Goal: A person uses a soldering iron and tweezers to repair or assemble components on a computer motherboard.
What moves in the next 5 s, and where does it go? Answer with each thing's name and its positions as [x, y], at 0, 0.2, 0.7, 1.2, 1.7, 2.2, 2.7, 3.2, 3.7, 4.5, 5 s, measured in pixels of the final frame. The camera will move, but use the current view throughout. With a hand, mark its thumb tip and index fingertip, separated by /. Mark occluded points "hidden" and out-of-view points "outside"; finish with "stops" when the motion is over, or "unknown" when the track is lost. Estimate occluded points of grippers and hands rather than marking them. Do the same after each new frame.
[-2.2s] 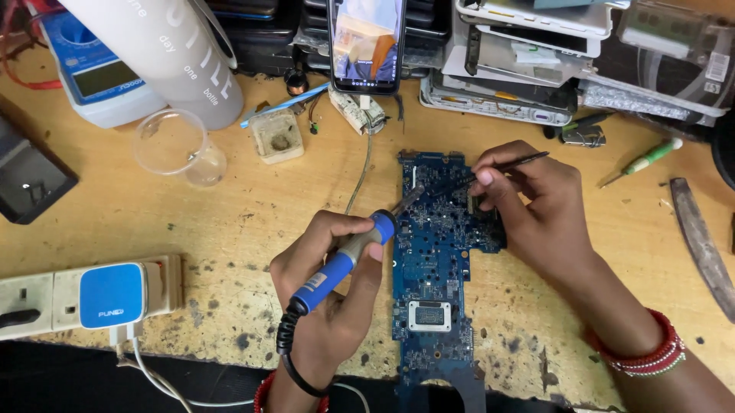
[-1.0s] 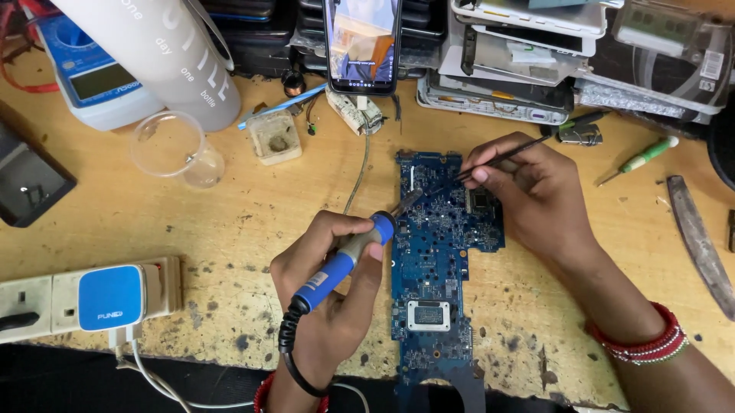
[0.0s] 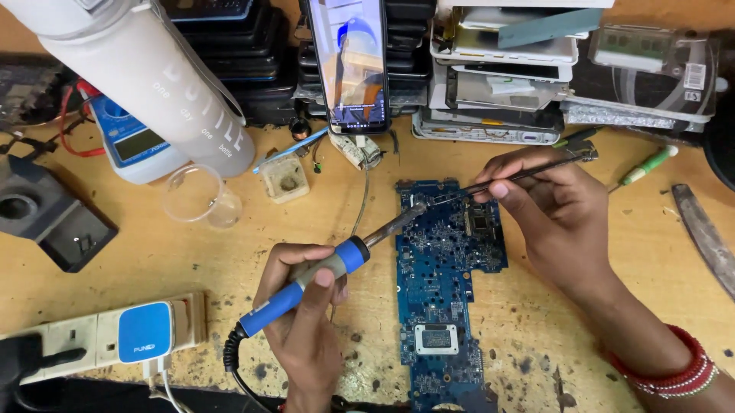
black tweezers: [514, 177] [511, 181] [514, 183] [515, 181] [519, 179] [518, 179] [518, 180] [516, 181] [515, 182] [508, 184] [501, 184]

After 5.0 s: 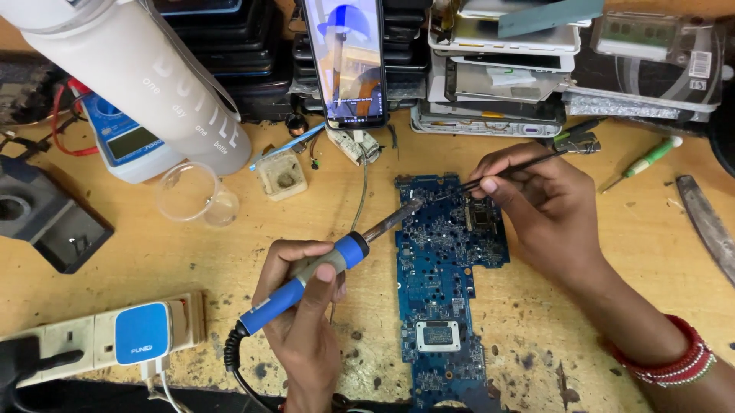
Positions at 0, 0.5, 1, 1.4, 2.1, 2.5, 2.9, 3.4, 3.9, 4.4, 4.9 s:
blue and grey soldering iron: [319, 271] [319, 271] [320, 271] [320, 271] [323, 271] [334, 277] [343, 272] stops
black tweezers: [498, 176] [481, 188] [481, 189] [483, 185] [482, 191] [478, 192] stops
left hand: [324, 266]/[332, 257] [325, 265]/[333, 256] [326, 267]/[333, 257] [325, 267]/[333, 257] [331, 266]/[333, 256] [357, 265]/[357, 265] [365, 264]/[365, 260] stops
right hand: [483, 181]/[483, 176] [462, 195]/[460, 195] [464, 196]/[462, 196] [467, 193]/[464, 187] [461, 198]/[457, 196] stops

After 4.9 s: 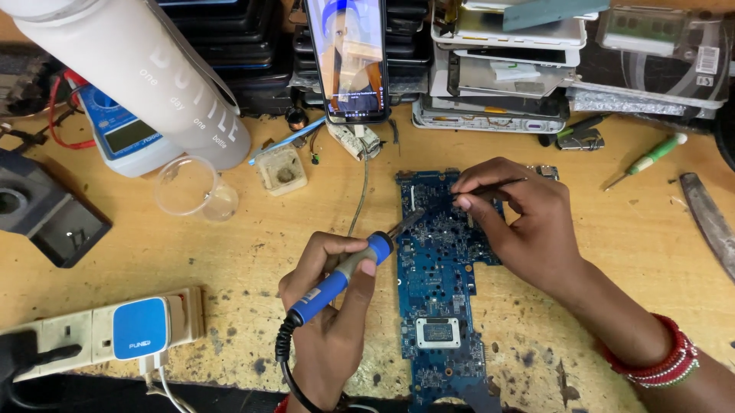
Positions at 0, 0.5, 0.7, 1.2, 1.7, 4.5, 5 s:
blue and grey soldering iron: [348, 270] [349, 269] [349, 270] [341, 252] [327, 246] [331, 280] [311, 285]
black tweezers: [478, 192] [481, 189] [500, 181] [530, 162] [389, 45] hidden hidden
left hand: [369, 261]/[368, 260] [370, 260]/[369, 258] [370, 262]/[369, 260] [368, 241]/[368, 238] [351, 236]/[354, 231] [350, 273]/[357, 261] [332, 275]/[338, 267]
right hand: [459, 195]/[456, 193] [467, 190]/[463, 188] [494, 179]/[485, 174] [515, 138]/[493, 125] [402, 44]/outside unknown

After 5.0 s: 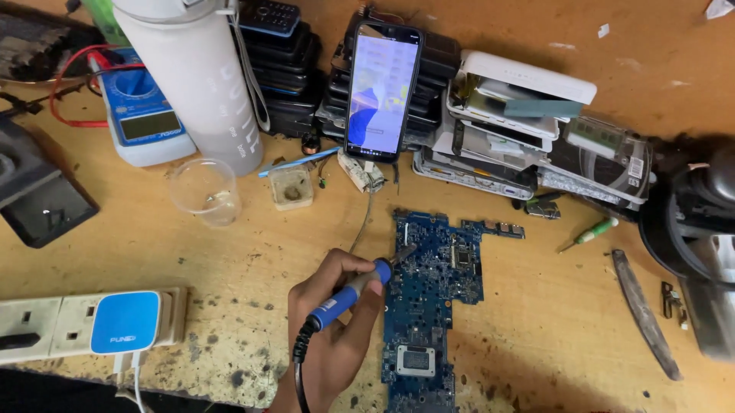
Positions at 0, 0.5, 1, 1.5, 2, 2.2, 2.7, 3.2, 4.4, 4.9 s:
black tweezers: hidden hidden [518, 277] [531, 278] [487, 260] [486, 261] [490, 264] [484, 248] [475, 253] [477, 252]

